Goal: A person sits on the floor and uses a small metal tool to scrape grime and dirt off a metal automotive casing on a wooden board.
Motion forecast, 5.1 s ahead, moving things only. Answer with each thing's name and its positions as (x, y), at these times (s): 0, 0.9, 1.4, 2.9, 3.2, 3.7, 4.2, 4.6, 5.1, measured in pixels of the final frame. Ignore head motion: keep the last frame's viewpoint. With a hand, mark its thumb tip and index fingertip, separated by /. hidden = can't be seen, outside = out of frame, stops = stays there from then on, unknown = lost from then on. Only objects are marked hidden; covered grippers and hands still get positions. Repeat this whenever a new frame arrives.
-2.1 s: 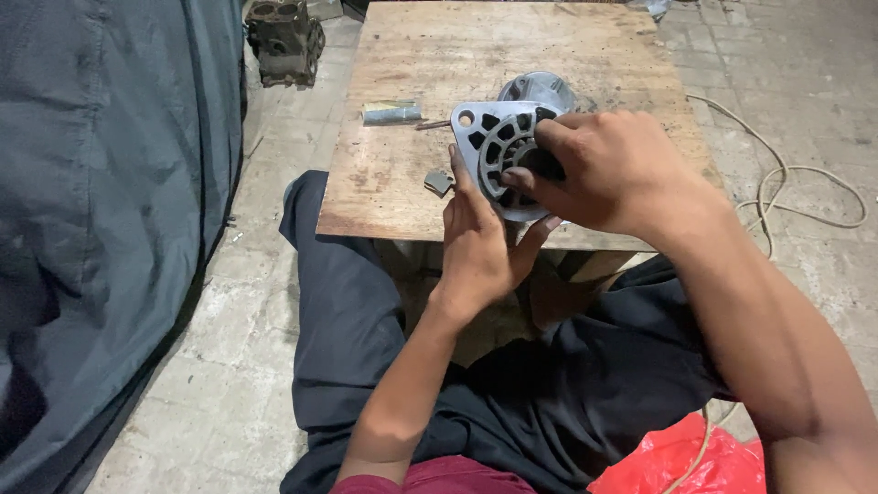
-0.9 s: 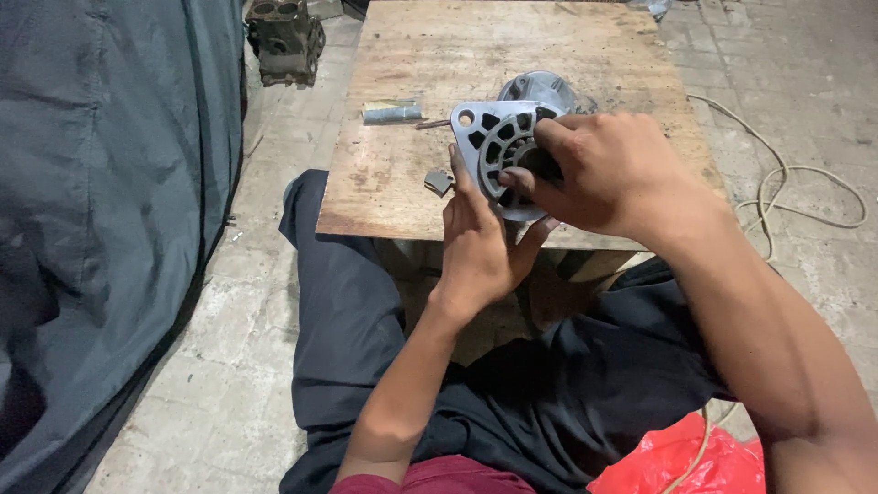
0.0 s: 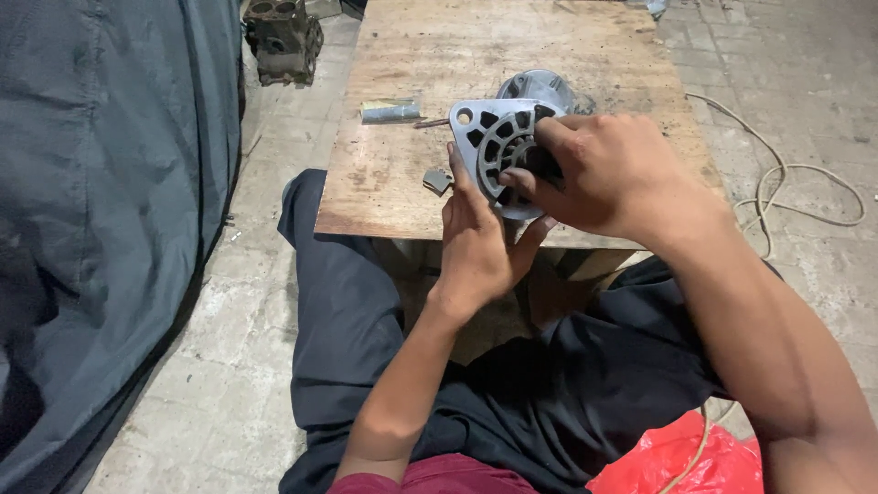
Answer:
right hand: (514, 180)/(567, 163) (515, 180)/(567, 163) (513, 182)/(567, 163) (514, 182)/(567, 163) (501, 170)/(561, 161) (507, 167)/(546, 155) (506, 169)/(552, 154) (507, 161)/(545, 154) (515, 170)/(550, 153)

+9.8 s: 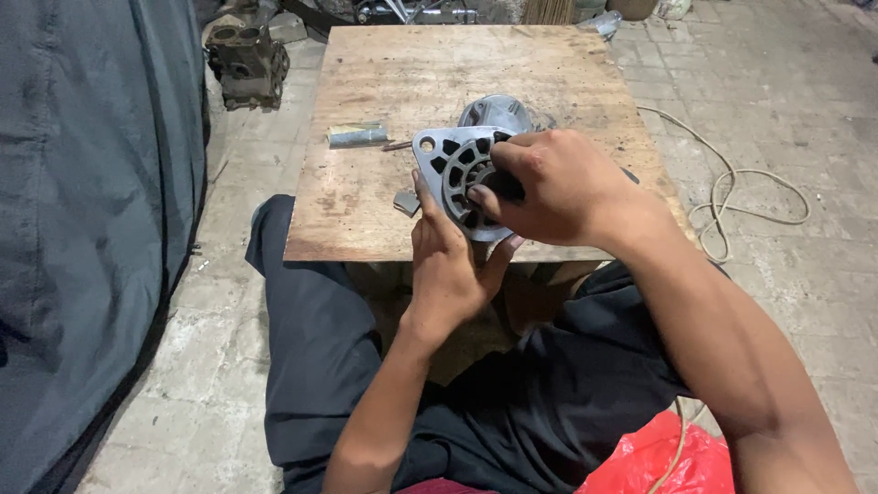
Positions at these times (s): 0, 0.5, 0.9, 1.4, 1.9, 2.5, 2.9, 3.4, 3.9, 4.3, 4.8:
left hand: (521, 241)/(411, 173) (526, 242)/(411, 172) (519, 242)/(423, 178) (519, 240)/(419, 178) (518, 238)/(417, 174) (522, 239)/(423, 174) (523, 236)/(433, 171) (525, 231)/(422, 168) (524, 239)/(420, 175) stops
right hand: (485, 194)/(510, 184) (490, 201)/(513, 183) (486, 180)/(527, 180) (471, 190)/(517, 177) (483, 173)/(524, 171) (494, 192)/(506, 173) (530, 192)/(512, 177) (514, 181)/(513, 169) (562, 67)/(577, 104) (511, 143)/(526, 141) (495, 129)/(515, 127)

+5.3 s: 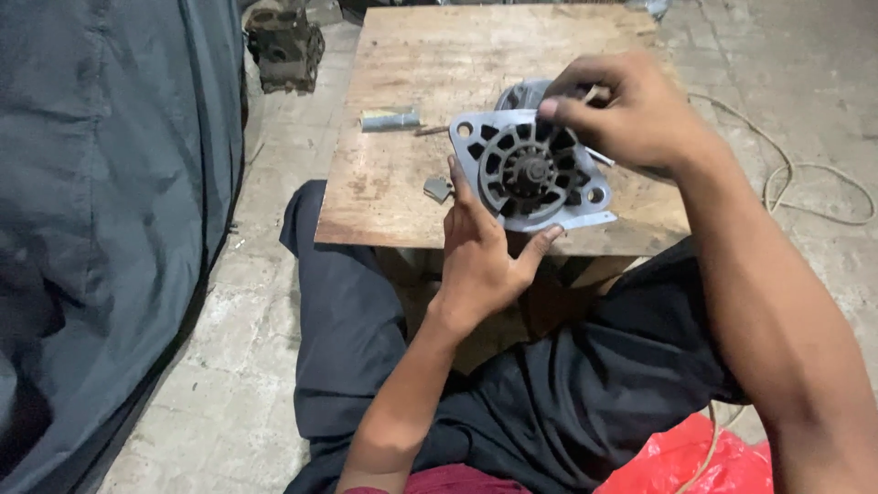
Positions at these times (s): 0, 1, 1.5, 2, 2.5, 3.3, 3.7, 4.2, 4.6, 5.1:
silver starter motor casing: (527, 166) (527, 175) (522, 174) (523, 174) (521, 177) (521, 174) (523, 175) (522, 181) stops
small dark piece of sandpaper: hidden hidden (597, 107) (526, 125) (510, 127) (487, 129) (490, 129) (493, 133) (498, 128) (506, 131)
right hand: (545, 109)/(548, 110) (564, 189)/(577, 189) (601, 117)/(600, 107) (517, 123)/(524, 109) (505, 126)/(530, 110) (490, 127)/(521, 86) (492, 128)/(520, 78) (490, 128)/(516, 102) (496, 119)/(515, 108) (505, 120)/(522, 111)

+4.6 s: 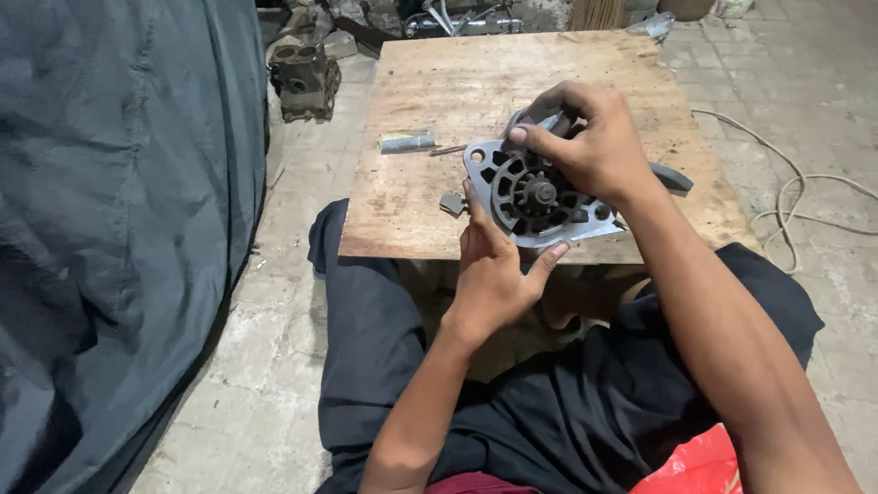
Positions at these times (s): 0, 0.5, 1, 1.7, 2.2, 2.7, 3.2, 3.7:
small dark piece of sandpaper: (513, 141) (520, 144) (513, 145) (508, 146) (492, 151) (500, 154) (581, 110) (601, 151)
right hand: (511, 133)/(528, 123) (520, 134)/(535, 125) (507, 136)/(522, 126) (502, 147)/(517, 136) (493, 148)/(524, 122) (493, 146)/(523, 121) (581, 98)/(593, 81) (604, 141)/(612, 127)

